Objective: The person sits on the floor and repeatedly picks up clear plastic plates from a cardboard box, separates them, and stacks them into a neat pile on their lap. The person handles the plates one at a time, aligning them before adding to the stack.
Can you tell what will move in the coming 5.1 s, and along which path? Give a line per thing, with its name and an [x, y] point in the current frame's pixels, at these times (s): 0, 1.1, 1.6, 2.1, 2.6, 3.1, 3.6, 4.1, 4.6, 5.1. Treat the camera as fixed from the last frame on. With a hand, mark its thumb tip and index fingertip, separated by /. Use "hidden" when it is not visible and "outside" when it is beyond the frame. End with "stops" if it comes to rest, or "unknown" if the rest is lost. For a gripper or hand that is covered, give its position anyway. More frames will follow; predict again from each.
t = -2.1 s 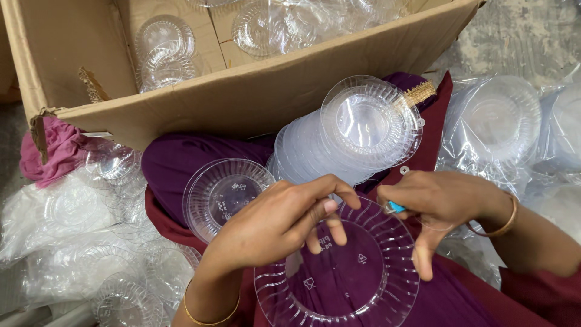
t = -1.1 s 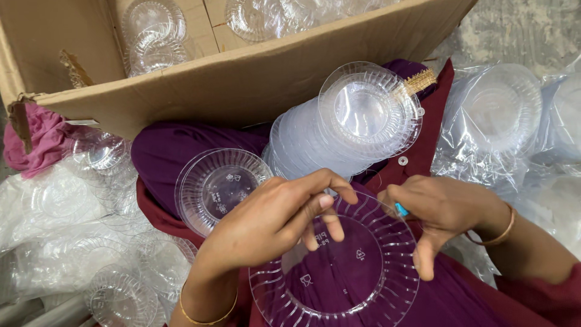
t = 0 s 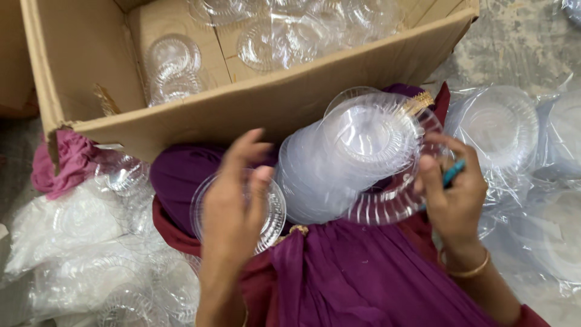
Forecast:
blue-handled cutter knife: [452, 172] [396, 174] [425, 169] [437, 167] [436, 170] [464, 190] [456, 171] [437, 164] [397, 184] [426, 177]
clear fluted plastic plate: [386, 165] [363, 118] hidden hidden hidden hidden hidden hidden hidden hidden
clear fluted plastic plate: [239, 212] [319, 174] [363, 146] [352, 138] [358, 128] [340, 117] [375, 136] [370, 123] [372, 119] hidden
clear fluted plastic plate: hidden [238, 213] [238, 213] [238, 213] [238, 213] [238, 213] [238, 213] [238, 208] [334, 193] [371, 143]
left hand: [263, 171]/[251, 141] [268, 149]/[274, 127] [312, 161]/[304, 125] [300, 159]/[289, 126] [323, 164]/[299, 120] [315, 157]/[286, 115] [337, 170]/[317, 120] [212, 175]/[207, 161] [300, 166]/[309, 142] [316, 171]/[304, 129]
right hand: [416, 162]/[423, 145] [376, 164]/[366, 148] [404, 145]/[392, 140] [418, 143]/[400, 143] [421, 144]/[402, 143] [443, 180]/[434, 162] [429, 148]/[418, 152] [412, 157]/[416, 164] [372, 176]/[361, 178] [412, 149]/[394, 149]

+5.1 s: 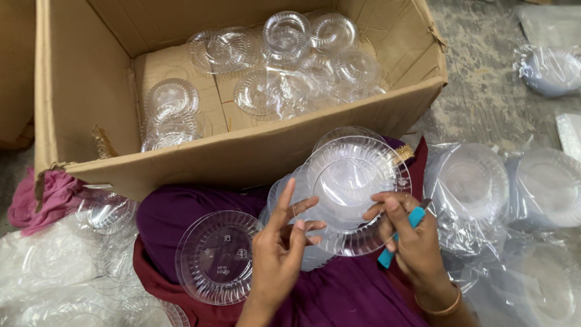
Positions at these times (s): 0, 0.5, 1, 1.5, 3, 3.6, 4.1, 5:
blue-handled cutter knife: [407, 229] [403, 235] [418, 230] [423, 218] [383, 218] [356, 226] [388, 200] [388, 209]
clear fluted plastic plate: [354, 195] [347, 204] [343, 181] [356, 168] [354, 174] stops
clear fluted plastic plate: [223, 257] [223, 257] [223, 257] [223, 257] [323, 192] [311, 178] [327, 184] [326, 184]
left hand: [301, 222]/[291, 180] [294, 235]/[289, 177] [294, 218]/[275, 170] [232, 214]/[228, 190] [324, 221]/[326, 194] [323, 208]/[317, 179] [332, 214]/[329, 183] [331, 217]/[331, 189]
right hand: [393, 201]/[376, 200] [387, 206]/[371, 206] [397, 207]/[384, 203] [402, 193]/[392, 192] [354, 257]/[372, 210] [348, 233]/[353, 220] [360, 248]/[377, 199] [359, 242]/[373, 194]

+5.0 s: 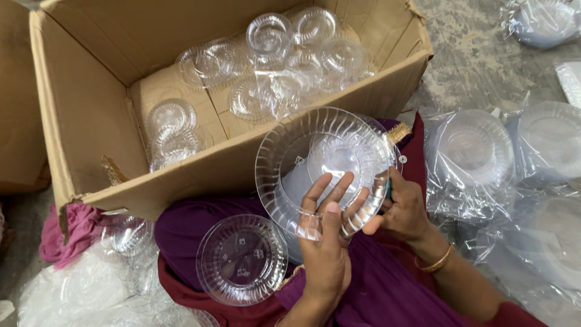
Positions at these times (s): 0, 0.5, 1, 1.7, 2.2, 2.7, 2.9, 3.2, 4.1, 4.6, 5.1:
blue-handled cutter knife: [389, 188] [387, 187] [383, 195] [373, 202] [374, 195] [366, 193] [361, 193] [360, 190] [407, 178] [409, 173] [423, 167]
clear fluted plastic plate: [323, 174] [308, 176] [316, 179] [310, 176] [310, 169] [306, 173] [304, 173] [299, 169] [352, 160] stops
left hand: [332, 204]/[330, 178] [314, 204]/[319, 172] [324, 207]/[317, 177] [324, 200]/[314, 173] [309, 192]/[316, 165] [311, 199]/[307, 176] [310, 199]/[304, 178] [305, 195]/[299, 171] [295, 272]/[285, 243] [284, 277]/[268, 241] outside/[195, 298]
right hand: [365, 224]/[374, 177] [375, 204]/[378, 199] [352, 240]/[370, 186] [352, 226]/[368, 190] [361, 210]/[368, 194] [342, 222]/[362, 186] [339, 220]/[357, 193] [338, 216]/[356, 192] [392, 176]/[393, 169] [389, 176]/[400, 157] [396, 165]/[411, 144]

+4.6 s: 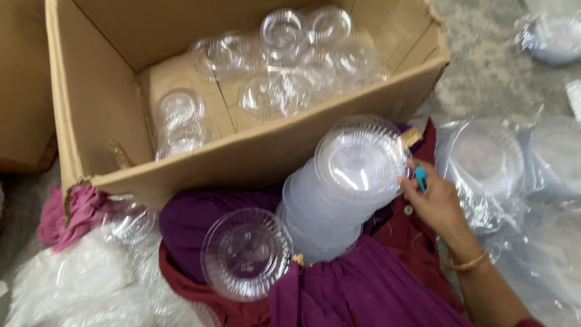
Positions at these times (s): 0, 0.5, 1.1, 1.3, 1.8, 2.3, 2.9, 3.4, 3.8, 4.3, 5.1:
blue-handled cutter knife: [420, 177] [437, 172] [293, 227] [295, 223] [332, 202] [346, 193] [362, 168] [347, 218] [348, 217] [345, 222] [354, 209]
clear fluted plastic plate: [247, 253] [247, 253] [245, 252] [229, 251] [275, 241] [278, 221] [248, 204] [279, 212] [283, 210] [280, 195] [292, 196]
left hand: [300, 271]/[284, 234] [231, 320]/[208, 286] [210, 254]/[191, 239] [174, 257]/[175, 247] [215, 261]/[209, 227] [219, 253]/[215, 242] [241, 238]/[233, 210] [273, 243]/[253, 210] [280, 242]/[258, 211] [288, 229]/[259, 202] [292, 227]/[269, 201]
right hand: [400, 178]/[412, 161] [410, 168]/[426, 148] [277, 240]/[272, 218] [278, 234]/[272, 211] [304, 200]/[299, 195] [317, 183]/[313, 177] [359, 163]/[348, 152] [323, 264]/[344, 221] [325, 260]/[339, 220] [324, 248]/[338, 216] [329, 249]/[347, 212]

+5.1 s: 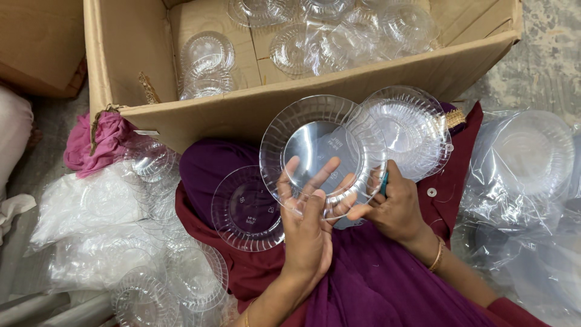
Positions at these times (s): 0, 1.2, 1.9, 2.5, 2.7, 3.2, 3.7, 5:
blue-handled cutter knife: [384, 183] [382, 181] [372, 178] [357, 185] [398, 177] [460, 140] [374, 176] [401, 199]
clear fluted plastic plate: [323, 157] [324, 150] [315, 141] [308, 137] [314, 143] [397, 133] stops
clear fluted plastic plate: [254, 208] [254, 208] [254, 208] [254, 208] [254, 208] [249, 202] [314, 194] [333, 243]
left hand: [319, 189]/[297, 159] [329, 181]/[310, 152] [324, 173]/[303, 147] [322, 170]/[296, 143] [324, 174]/[305, 144] [228, 181]/[216, 171] [274, 165]/[274, 139] [301, 187]/[320, 165]
right hand: [351, 217]/[374, 185] [348, 206]/[373, 176] [344, 196]/[367, 178] [346, 191]/[349, 180] [387, 161]/[385, 146] [433, 141]/[457, 137] [346, 175]/[343, 144] [405, 197]/[377, 179]

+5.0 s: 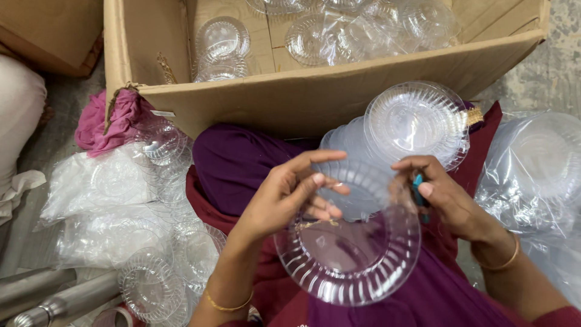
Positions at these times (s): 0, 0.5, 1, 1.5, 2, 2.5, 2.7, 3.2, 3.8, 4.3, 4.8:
blue-handled cutter knife: [419, 193] [406, 198] [409, 213] [414, 233] [413, 228] [412, 247] [411, 239] [411, 256] [505, 108] [450, 125] [492, 106]
clear fluted plastic plate: [348, 233] [361, 267] [357, 274] [352, 284] [349, 279] [339, 283] [341, 281] [339, 281] [408, 131] stops
left hand: [320, 174]/[340, 154] [351, 199]/[383, 184] [348, 207]/[381, 193] [340, 218]/[369, 201] [331, 217]/[362, 197] [321, 224]/[351, 196] [318, 225]/[348, 197] [317, 228]/[347, 199] [361, 129]/[354, 89] [296, 47]/[299, 29] [220, 73]/[214, 60]
right hand: [424, 190]/[395, 172] [456, 276]/[404, 214] [451, 284]/[409, 226] [442, 296]/[419, 242] [442, 310]/[401, 220] [428, 311]/[400, 234] [433, 310]/[402, 232] [424, 309]/[415, 258] [478, 103]/[483, 103] [428, 135]/[434, 117] [451, 116]/[454, 106]

